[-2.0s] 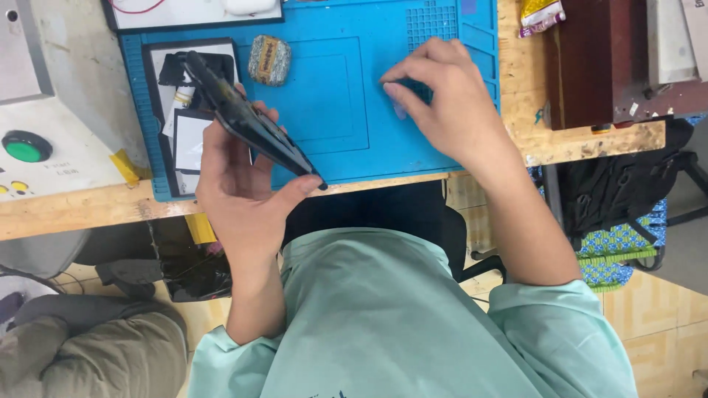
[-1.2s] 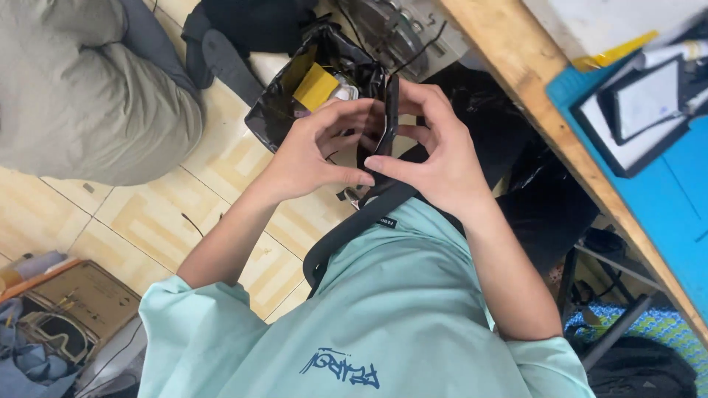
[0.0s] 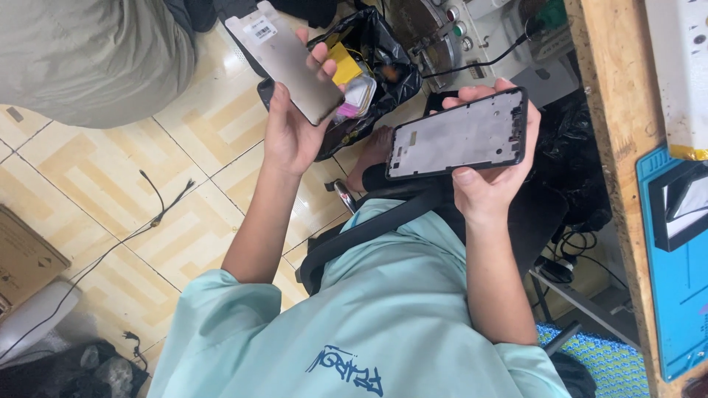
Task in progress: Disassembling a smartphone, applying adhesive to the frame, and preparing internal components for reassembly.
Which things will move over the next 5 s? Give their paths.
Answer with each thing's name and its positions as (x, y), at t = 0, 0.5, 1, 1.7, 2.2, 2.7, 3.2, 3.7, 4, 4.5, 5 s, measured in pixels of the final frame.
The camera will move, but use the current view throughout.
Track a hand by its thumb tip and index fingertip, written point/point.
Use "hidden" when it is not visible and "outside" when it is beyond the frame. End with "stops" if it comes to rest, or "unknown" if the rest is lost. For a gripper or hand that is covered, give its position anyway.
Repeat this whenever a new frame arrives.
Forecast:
black phone frame with metal midplate: (457, 135) (534, 165) (520, 186) (499, 247) (565, 262) (658, 319) outside outside outside outside outside
phone display panel with flex cable: (285, 63) (311, 100) (320, 150) (320, 170) (331, 155) (471, 214) (619, 277) (687, 292) (699, 295) (686, 274) outside
left hand: (280, 87)/(304, 37) (299, 127)/(341, 84) (333, 219)/(354, 114) (330, 244)/(370, 155) (331, 231)/(373, 125) (477, 277)/(537, 241) (664, 347)/(682, 325) outside outside outside outside
right hand: (461, 170)/(503, 90) (597, 172)/(520, 90) (588, 181)/(488, 109) (539, 290)/(466, 196) (620, 295)/(533, 205) outside/(672, 277) outside outside outside outside outside

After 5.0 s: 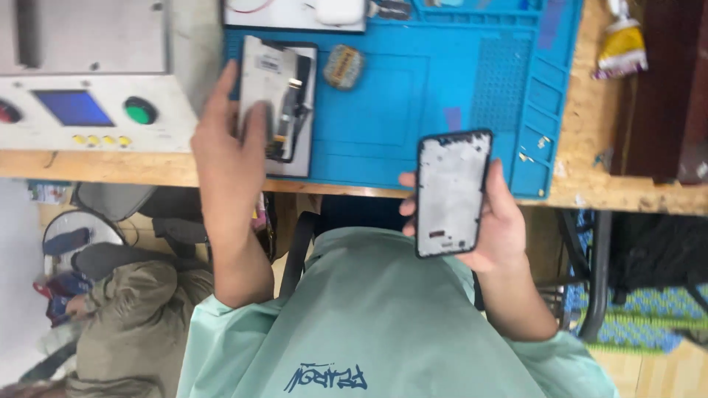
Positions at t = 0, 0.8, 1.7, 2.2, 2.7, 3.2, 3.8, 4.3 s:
black phone frame with metal midplate: (451, 193) (446, 152) (437, 151) (422, 147) (429, 151) (385, 169) (503, 200) (500, 166)
left hand: (258, 109)/(234, 67) (464, 244)/(460, 228) (423, 232)/(431, 230) (276, 235)/(271, 244) (211, 244)/(204, 238) (244, 226)/(245, 221) (452, 150)/(447, 121) (454, 131)/(445, 114)
right hand: (499, 164)/(422, 155) (532, 140)/(435, 116) (509, 159)/(419, 125) (474, 138)/(399, 98) (487, 147)/(403, 103) (441, 146)/(367, 136) (565, 206)/(497, 167) (508, 211)/(536, 155)

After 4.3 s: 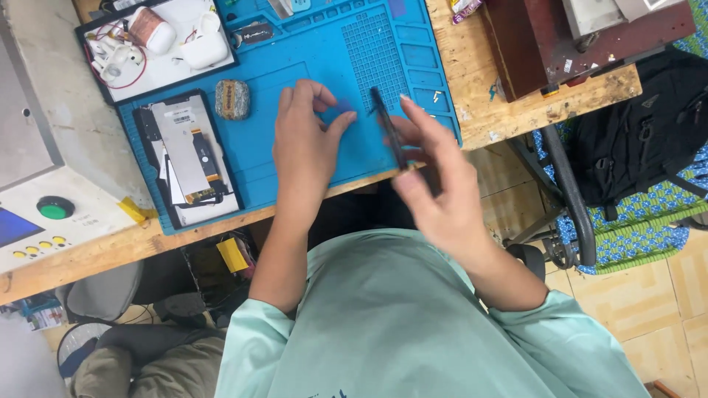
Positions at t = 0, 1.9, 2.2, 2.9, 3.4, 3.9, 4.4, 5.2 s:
black phone frame with metal midplate: (389, 130) (358, 137) (341, 122) (341, 122) (341, 122) (341, 122) (341, 122) (347, 114)
orange patterned precision screwdriver: hidden hidden hidden (440, 157) (514, 178) (498, 161) (437, 151) (455, 107)
left hand: (349, 115)/(330, 103) (383, 181)/(366, 104) (355, 175)/(330, 109) (300, 74)/(289, 77) (298, 51)/(297, 46) (374, 168)/(355, 157) (378, 160)/(362, 150) (365, 133)/(326, 60)

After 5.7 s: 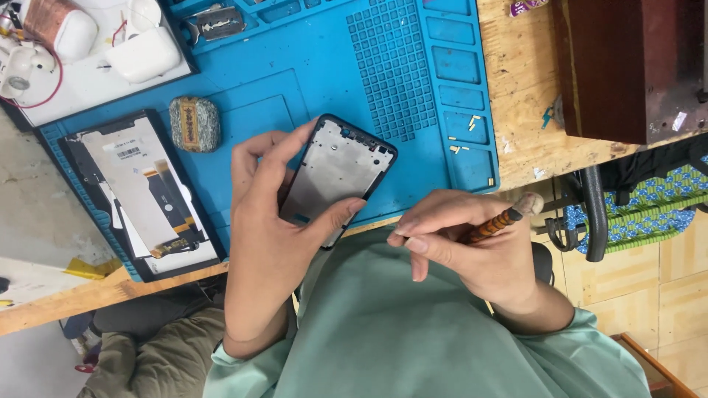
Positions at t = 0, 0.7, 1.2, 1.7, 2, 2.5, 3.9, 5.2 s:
black phone frame with metal midplate: (335, 180) (364, 242) (369, 251) (377, 253) (384, 256) (386, 260) (395, 260) (365, 226)
orange patterned precision screwdriver: (487, 228) (475, 277) (458, 280) (477, 249) (492, 231) (505, 225) (482, 197) (473, 179)
left hand: (360, 200)/(312, 124) (365, 260)/(332, 195) (371, 272)/(338, 210) (384, 272)/(348, 215) (390, 278)/(356, 219) (393, 278)/(363, 226) (384, 277)/(375, 214) (360, 238)/(315, 157)
right hand: (413, 242)/(409, 232) (397, 222)/(404, 216) (389, 215)/(391, 210) (388, 213)/(397, 203) (394, 221)/(408, 198) (407, 232)/(418, 211) (404, 227)/(400, 206) (402, 178)/(400, 163)

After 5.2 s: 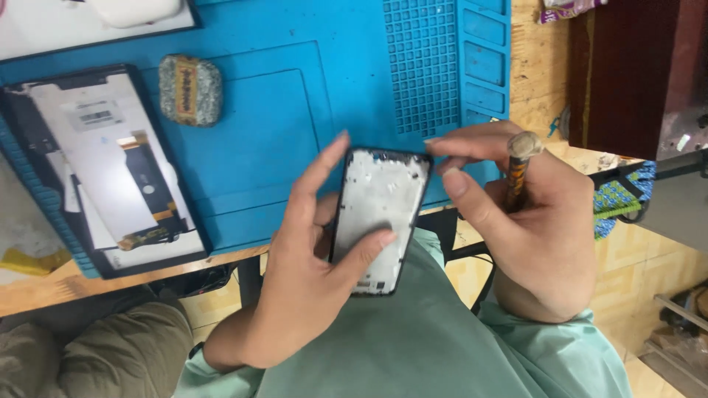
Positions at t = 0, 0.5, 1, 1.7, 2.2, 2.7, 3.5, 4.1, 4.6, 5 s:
black phone frame with metal midplate: (376, 219) (349, 200) stops
orange patterned precision screwdriver: (517, 177) (385, 209) (387, 221) (396, 205) (406, 37) (396, 78) stops
white and purple glue tube: hidden hidden hidden hidden hidden outside (409, 294) (348, 355) outside outside
small white glue cap with pin: hidden hidden hidden hidden hidden hidden (344, 270) (292, 314) (304, 388) outside
tiny black earpiece mesh: hidden hidden hidden hidden hidden (283, 206) (269, 237) hidden hidden hidden
left hand: (389, 231)/(341, 140) (328, 172)/(304, 134) (340, 139)/(348, 125) (330, 132)/(332, 129) (296, 187)/(295, 179) (275, 211)/(274, 202) (252, 241)/(260, 233) (245, 262)/(251, 255) (276, 343)/(293, 363) (304, 375)/(317, 370)
right hand: (444, 171)/(439, 154) (381, 203)/(373, 173) (380, 197)/(375, 169) (389, 204)/(384, 172) (416, 65)/(419, 19) outside (371, 273)/(383, 240) (340, 357)/(331, 337) (420, 389)/(459, 379) outside/(437, 382)

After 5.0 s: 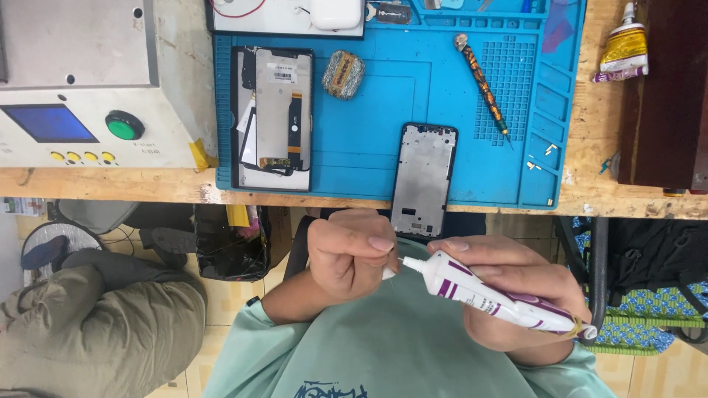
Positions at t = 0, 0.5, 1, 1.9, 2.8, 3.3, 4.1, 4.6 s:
white and purple glue tube: (496, 297) (496, 298) (498, 296) (501, 302) (491, 294) (488, 290) (510, 254) (513, 259)
small white glue cap with pin: (388, 273) (392, 276) (392, 278) (353, 290) (353, 288) (352, 285) (388, 251) (402, 258)
tiny black earpiece mesh: hidden (398, 257) (400, 255) (388, 245) (397, 247) (397, 245) hidden hidden
left hand: (380, 252)/(395, 244) (390, 257)/(402, 249) (388, 259)/(403, 250) (376, 239)/(380, 243) (388, 238)/(390, 242) (391, 237)/(391, 244) (361, 209)/(364, 199) (385, 227)/(391, 208)
right hand: (483, 295)/(485, 277) (506, 294)/(485, 277) (493, 290)/(485, 275) (478, 305)/(493, 278) (469, 292)/(479, 266) (466, 289)/(477, 264) (499, 259)/(498, 237) (500, 268)/(506, 250)

